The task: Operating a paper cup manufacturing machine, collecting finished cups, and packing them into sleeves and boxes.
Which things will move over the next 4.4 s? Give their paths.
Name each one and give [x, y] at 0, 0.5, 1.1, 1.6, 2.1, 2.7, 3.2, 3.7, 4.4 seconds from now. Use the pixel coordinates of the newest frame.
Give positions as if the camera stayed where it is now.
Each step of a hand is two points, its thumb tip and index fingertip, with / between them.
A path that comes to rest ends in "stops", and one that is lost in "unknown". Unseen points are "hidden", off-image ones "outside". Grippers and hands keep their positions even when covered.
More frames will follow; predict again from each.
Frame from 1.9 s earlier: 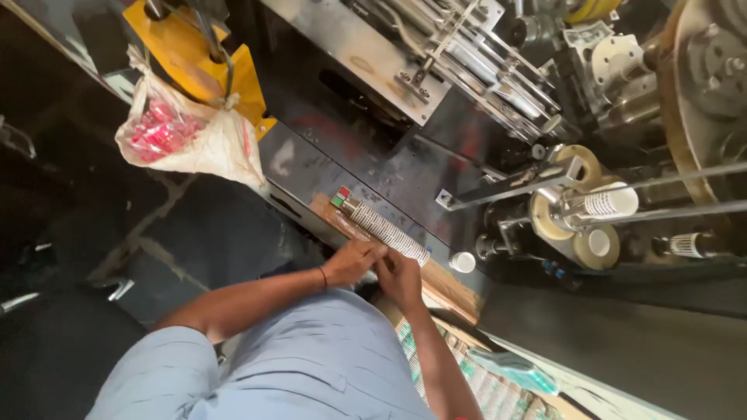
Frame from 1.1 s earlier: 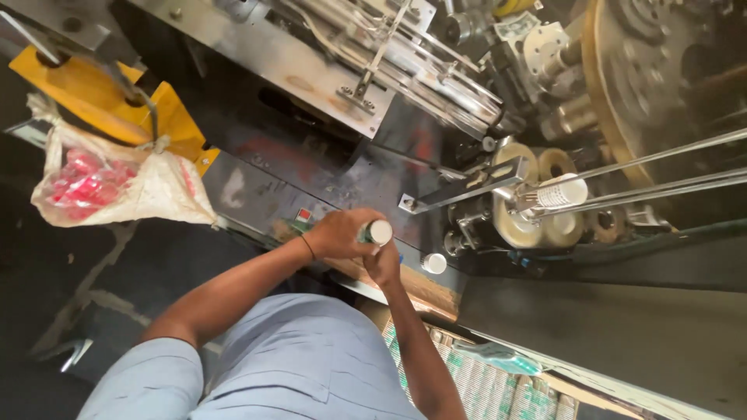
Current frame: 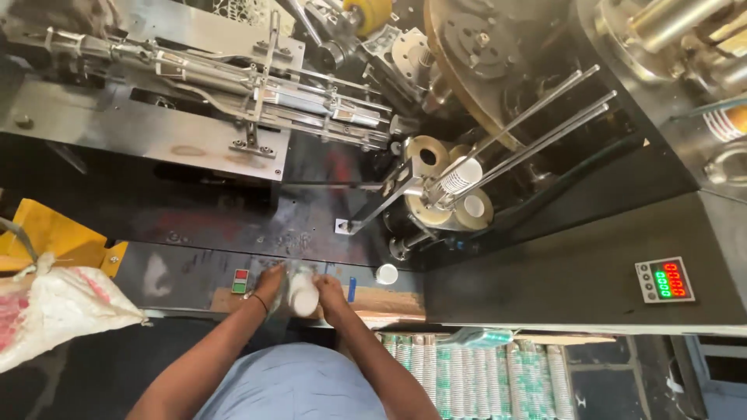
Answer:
long stack of paper cups: [303, 294] [277, 320] [297, 284] [312, 260] [313, 256] [314, 254] [318, 268] [322, 265] [316, 306]
clear plastic sleeve with green print: [294, 292] [281, 297] [286, 295] [292, 281] [301, 289] [311, 264] [316, 281] [322, 277] [316, 306]
left hand: [287, 269]/[294, 269] [273, 266]/[290, 268] [272, 262]/[276, 266] [290, 227]/[298, 233] [296, 272]/[307, 275] [307, 234]/[313, 237] [309, 245]/[313, 249] [308, 260]/[310, 263] [329, 218]/[350, 212]
right hand: [313, 283]/[309, 280] [302, 300]/[302, 271] [296, 295]/[301, 271] [323, 266]/[324, 243] [350, 243]/[327, 233] [333, 246]/[328, 244] [324, 254]/[322, 253] [326, 253]/[315, 252] [381, 231]/[383, 229]

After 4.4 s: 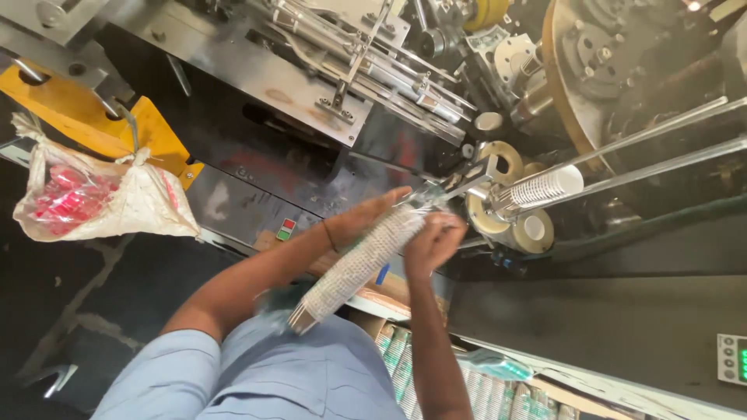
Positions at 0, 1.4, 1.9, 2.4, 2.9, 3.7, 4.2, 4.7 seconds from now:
long stack of paper cups: [356, 268] [302, 336] [177, 273] [176, 267] [211, 290] [263, 325] [293, 325] [293, 307]
clear plastic sleeve with green print: [356, 268] [327, 321] [207, 273] [263, 294] [278, 283] [265, 317] [291, 318] [291, 300]
left hand: [394, 189]/[413, 190] [363, 306]/[362, 317] [279, 284]/[264, 282] [259, 322]/[266, 317] [285, 266]/[288, 263] [269, 280]/[275, 282] [272, 262]/[275, 268] [270, 268]/[276, 267]
right hand: [439, 216]/[441, 216] [345, 407]/[359, 410] [263, 348]/[261, 318] [237, 313]/[267, 277] [263, 305]/[257, 312] [276, 284]/[271, 297] [259, 276]/[265, 272] [257, 280]/[261, 288]

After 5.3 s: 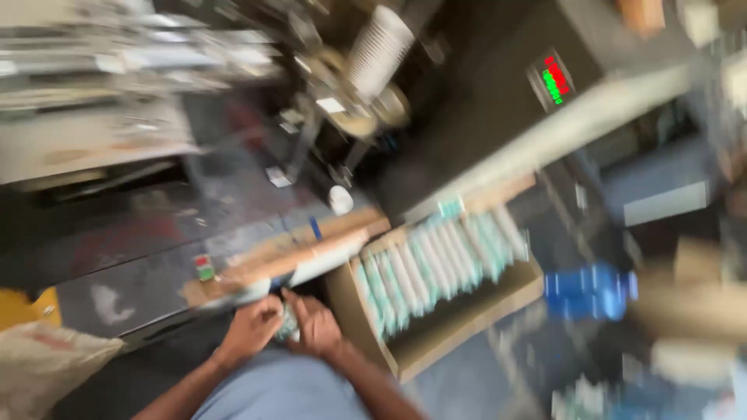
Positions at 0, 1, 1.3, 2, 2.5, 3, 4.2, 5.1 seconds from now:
left hand: [278, 316]/[277, 313] [305, 345]/[294, 342] [309, 333]/[300, 331] [312, 316]/[314, 314] [164, 258]/[164, 258] [127, 260]/[118, 269] [152, 246]/[152, 254] [154, 249]/[154, 256]
right hand: [285, 337]/[287, 289] [406, 316]/[411, 318] [377, 338]/[378, 334] [368, 318]/[370, 312] [307, 232]/[313, 233] [280, 218]/[290, 222] [296, 204]/[309, 209] [297, 207]/[310, 212]

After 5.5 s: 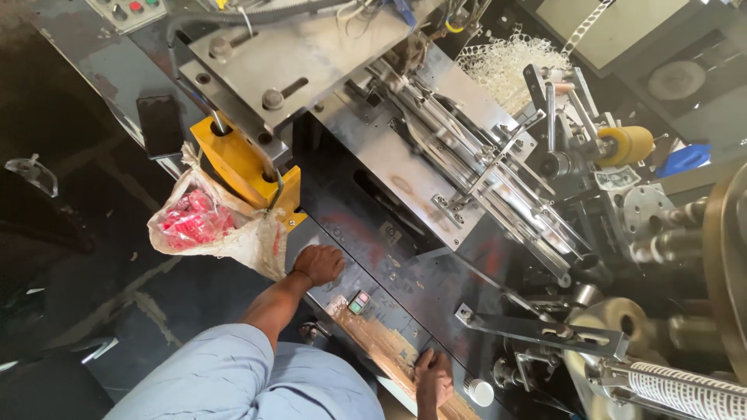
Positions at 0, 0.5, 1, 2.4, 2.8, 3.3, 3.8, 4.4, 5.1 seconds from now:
short stack of paper cups: [479, 392] [479, 392] [479, 392] [370, 351] [385, 347] [446, 385] hidden hidden hidden
long stack of paper cups: [689, 387] [689, 387] [689, 387] [692, 392] outside [580, 409] outside [394, 337] [389, 332]
left hand: [342, 261]/[336, 261] [326, 269]/[319, 267] [336, 249]/[325, 248] [378, 367]/[395, 347] [391, 369]/[407, 347] [463, 419]/[495, 391] [437, 415]/[465, 385] [392, 362]/[415, 342] [406, 375]/[430, 360]
right hand: [429, 348]/[429, 362] [419, 348]/[425, 354] [427, 361]/[445, 370] [603, 372]/[645, 367] outside outside/[554, 377] outside [398, 388]/[424, 365] outside

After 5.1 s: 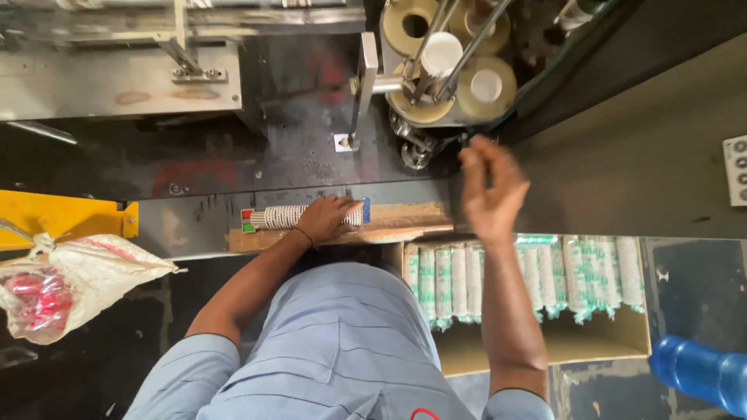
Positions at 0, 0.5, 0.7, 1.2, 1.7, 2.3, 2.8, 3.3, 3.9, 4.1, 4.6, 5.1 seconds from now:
clear plastic sleeve with green print: hidden hidden hidden hidden hidden [507, 248] [529, 246] outside [387, 286] [349, 285] [319, 283] [318, 267]
left hand: [354, 229]/[361, 199] [353, 233]/[360, 202] [352, 233]/[360, 203] [357, 232]/[364, 203] [353, 225]/[362, 193] [311, 227]/[311, 197] [436, 268]/[449, 258] [515, 252]/[533, 227] [377, 274]/[375, 274] [345, 263]/[352, 263] [327, 235]/[330, 235] [279, 229]/[270, 221]
right hand: [474, 151]/[478, 140] [464, 80]/[453, 66] [458, 77]/[446, 65] [571, 7]/outside [363, 221]/[360, 214] [485, 253]/[489, 259] [508, 276]/[517, 281] outside [397, 280]/[399, 281] [358, 263]/[366, 275] [326, 265]/[325, 261] [332, 233]/[334, 211]

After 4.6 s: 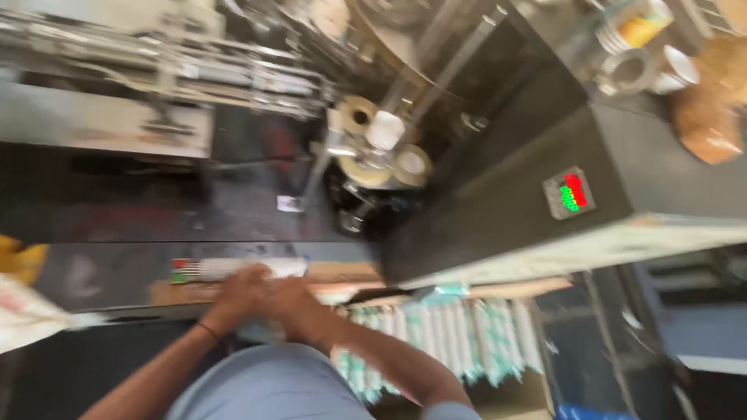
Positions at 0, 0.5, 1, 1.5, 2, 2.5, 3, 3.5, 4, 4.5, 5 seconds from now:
long stack of paper cups: [243, 270] [247, 275] [240, 263] [294, 246] [287, 262] [257, 303] [280, 310] [272, 310] [275, 315] [279, 320] [254, 399]
clear plastic sleeve with green print: [263, 327] [263, 309] [264, 291] [264, 274] [283, 272] [255, 312] [259, 342] [263, 316] [239, 341] [244, 331] [237, 398]
left hand: [274, 282]/[276, 283] [223, 279]/[214, 272] [212, 276]/[207, 250] [283, 251]/[276, 232] [274, 245]/[280, 243] [265, 270]/[271, 269] [272, 302]/[285, 294] [276, 331]/[267, 304] [237, 352]/[233, 347] [197, 307]/[202, 300] [234, 354]/[241, 349]
right hand: [274, 301]/[272, 299] [279, 281]/[282, 260] [291, 272]/[291, 248] [291, 254]/[290, 233] [299, 259]/[298, 261] [282, 285]/[280, 280] [321, 253]/[322, 254] [261, 333]/[258, 330] [243, 353]/[251, 345] [207, 344]/[202, 363] [225, 372]/[229, 373]

